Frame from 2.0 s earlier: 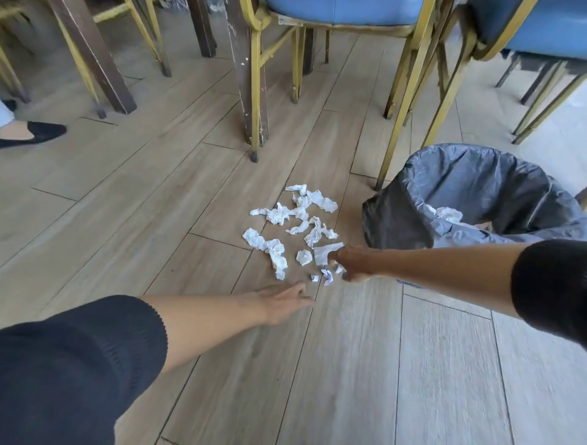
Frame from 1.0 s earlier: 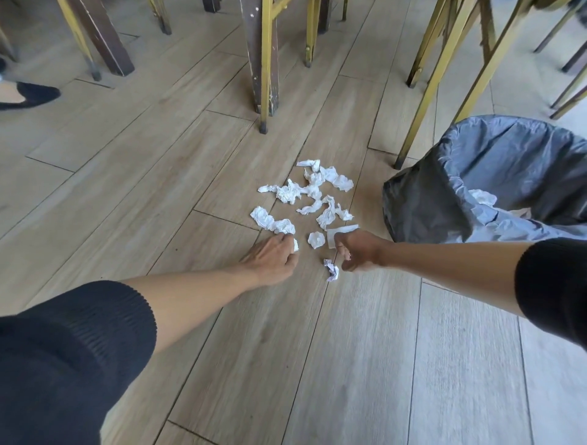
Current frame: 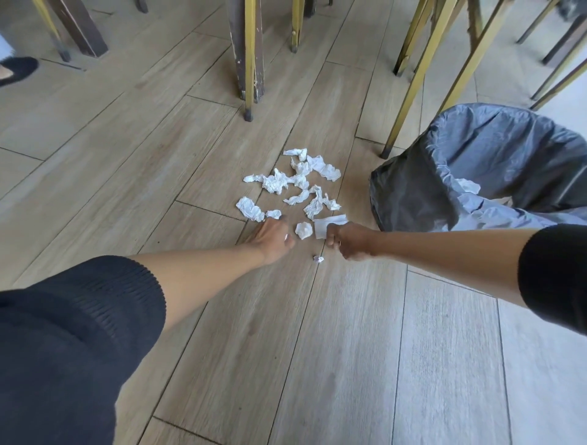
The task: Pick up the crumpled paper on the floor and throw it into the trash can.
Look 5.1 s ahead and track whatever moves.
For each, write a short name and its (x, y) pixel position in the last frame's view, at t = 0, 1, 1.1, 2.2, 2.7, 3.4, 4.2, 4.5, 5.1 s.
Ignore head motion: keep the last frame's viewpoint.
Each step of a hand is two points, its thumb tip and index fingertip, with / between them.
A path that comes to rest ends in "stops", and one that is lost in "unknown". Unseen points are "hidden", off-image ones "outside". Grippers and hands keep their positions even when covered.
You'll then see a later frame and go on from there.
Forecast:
crumpled white paper: (249, 209) (249, 209) (249, 209) (249, 209) (249, 209) (245, 204) (254, 223) (251, 232) (277, 218)
small crumpled white paper: (273, 215) (273, 215) (273, 215) (279, 219) (270, 235) hidden hidden hidden hidden
flat white paper piece: (329, 225) (329, 225) (329, 225) (329, 225) (329, 225) (329, 225) (329, 225) (328, 241) hidden
left hand: (287, 234)/(281, 236) (281, 248)/(274, 248) (284, 245)/(279, 239) (277, 227)/(273, 211) (274, 231)/(263, 235) (267, 217)/(258, 216) (258, 222)/(246, 224) (254, 230)/(245, 233) (279, 230)/(274, 223)
right hand: (348, 245)/(331, 244) (318, 261)/(329, 262) (324, 255)/(344, 263) (347, 246)/(350, 237) (331, 248)/(341, 240) (317, 248)/(324, 245) (339, 224)/(325, 204) (343, 244)/(329, 229) (321, 228)/(343, 235)

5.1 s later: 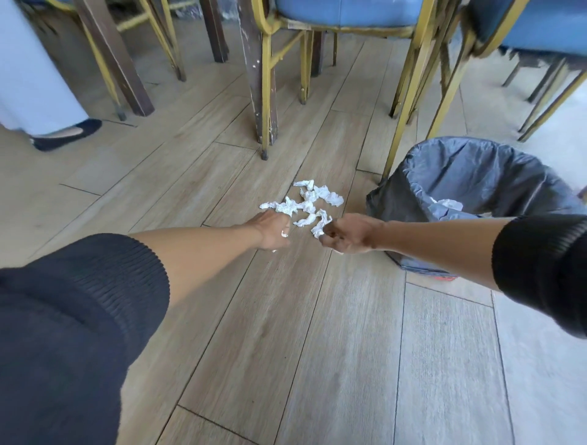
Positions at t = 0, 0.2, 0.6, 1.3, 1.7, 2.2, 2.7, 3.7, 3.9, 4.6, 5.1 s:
left hand: (287, 242)/(283, 236) (298, 221)/(290, 215) (363, 170)/(352, 175) (486, 129)/(447, 140) (426, 123)/(420, 147) (297, 193)/(292, 198) (289, 224)/(274, 225) (276, 210)/(276, 205) (258, 210)/(263, 208) (282, 216)/(285, 204) (279, 197)/(267, 209)
right hand: (322, 238)/(340, 244) (329, 214)/(337, 216) (381, 150)/(387, 167) (493, 147)/(491, 152) (491, 130)/(472, 145) (344, 167)/(343, 174) (334, 247)/(334, 240) (343, 235)/(346, 221) (334, 233)/(341, 222) (326, 230)/(331, 223) (315, 209)/(314, 207)

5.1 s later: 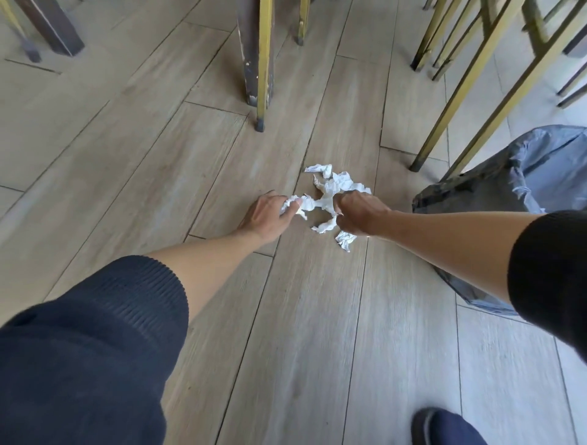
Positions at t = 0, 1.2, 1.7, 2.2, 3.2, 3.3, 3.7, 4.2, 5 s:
long crumpled white paper: (297, 205) (310, 206) (314, 227) (318, 248) (296, 207) (308, 203) (327, 207) (301, 212) (506, 140)
twisted white paper: (345, 239) (345, 239) (347, 239) (318, 249) (296, 209) (308, 204) hidden hidden hidden
curled white paper: (326, 202) (326, 202) (326, 202) (326, 202) (323, 203) (332, 208) (384, 234) (365, 224) (546, 163)
left hand: (298, 201)/(281, 217) (323, 209)/(308, 198) (336, 258)/(348, 237) (313, 253)/(305, 248) (294, 213)/(292, 203) (303, 215)/(313, 197) (314, 220)/(326, 204) (311, 196)/(297, 195) (538, 70)/(501, 96)
right hand: (346, 215)/(343, 210) (381, 210)/(380, 213) (358, 243)/(362, 238) (365, 215)/(366, 219) (329, 213)/(337, 227) (349, 222)/(350, 238) (397, 227)/(388, 231) (357, 211)/(366, 216) (533, 135)/(545, 161)

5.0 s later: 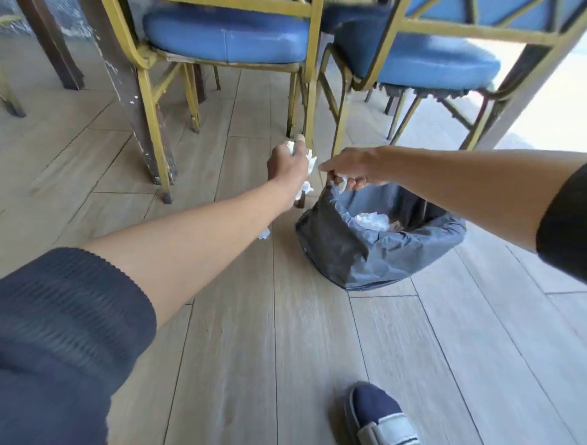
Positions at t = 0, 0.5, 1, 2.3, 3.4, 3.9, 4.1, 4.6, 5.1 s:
long crumpled white paper: (307, 174) (371, 203) hidden hidden hidden hidden hidden hidden hidden
curled white paper: (339, 183) (399, 189) hidden hidden hidden hidden hidden hidden hidden
wide crumpled white paper: (264, 234) (264, 234) (264, 234) (255, 232) (264, 226) (252, 238) (258, 238) (254, 233) (248, 228)
small folded white paper: (223, 221) (223, 221) (223, 221) (223, 221) (223, 221) (223, 221) (229, 221) (228, 248) (235, 196)
left hand: (300, 137)/(297, 151) (381, 144)/(370, 157) (276, 161)/(285, 175) (230, 252)/(233, 239) (217, 246)/(220, 248) (211, 234)/(214, 215) (225, 232)/(225, 211) (232, 248)/(224, 253) (226, 193)/(229, 204)
right hand: (323, 169)/(332, 182) (403, 153)/(401, 173) (308, 154)/(309, 167) (260, 227)/(256, 221) (258, 221)/(253, 218) (248, 226)/(241, 233) (243, 218)/(252, 229) (256, 232)/(260, 236) (231, 207)/(226, 219)

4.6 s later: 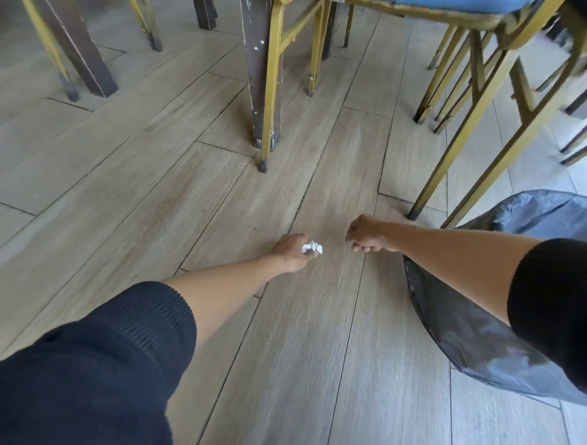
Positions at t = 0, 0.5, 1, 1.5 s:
wide crumpled white paper: (345, 238) (346, 240) (410, 247) (479, 215)
small folded white paper: (313, 248) (347, 199) (395, 201) (460, 203)
left hand: (317, 249)/(306, 250) (338, 192)/(335, 206) (385, 221)/(395, 180) (398, 201)/(396, 197)
right hand: (350, 239)/(353, 245) (337, 209)/(328, 226) (376, 205)/(373, 214) (434, 191)/(431, 205)

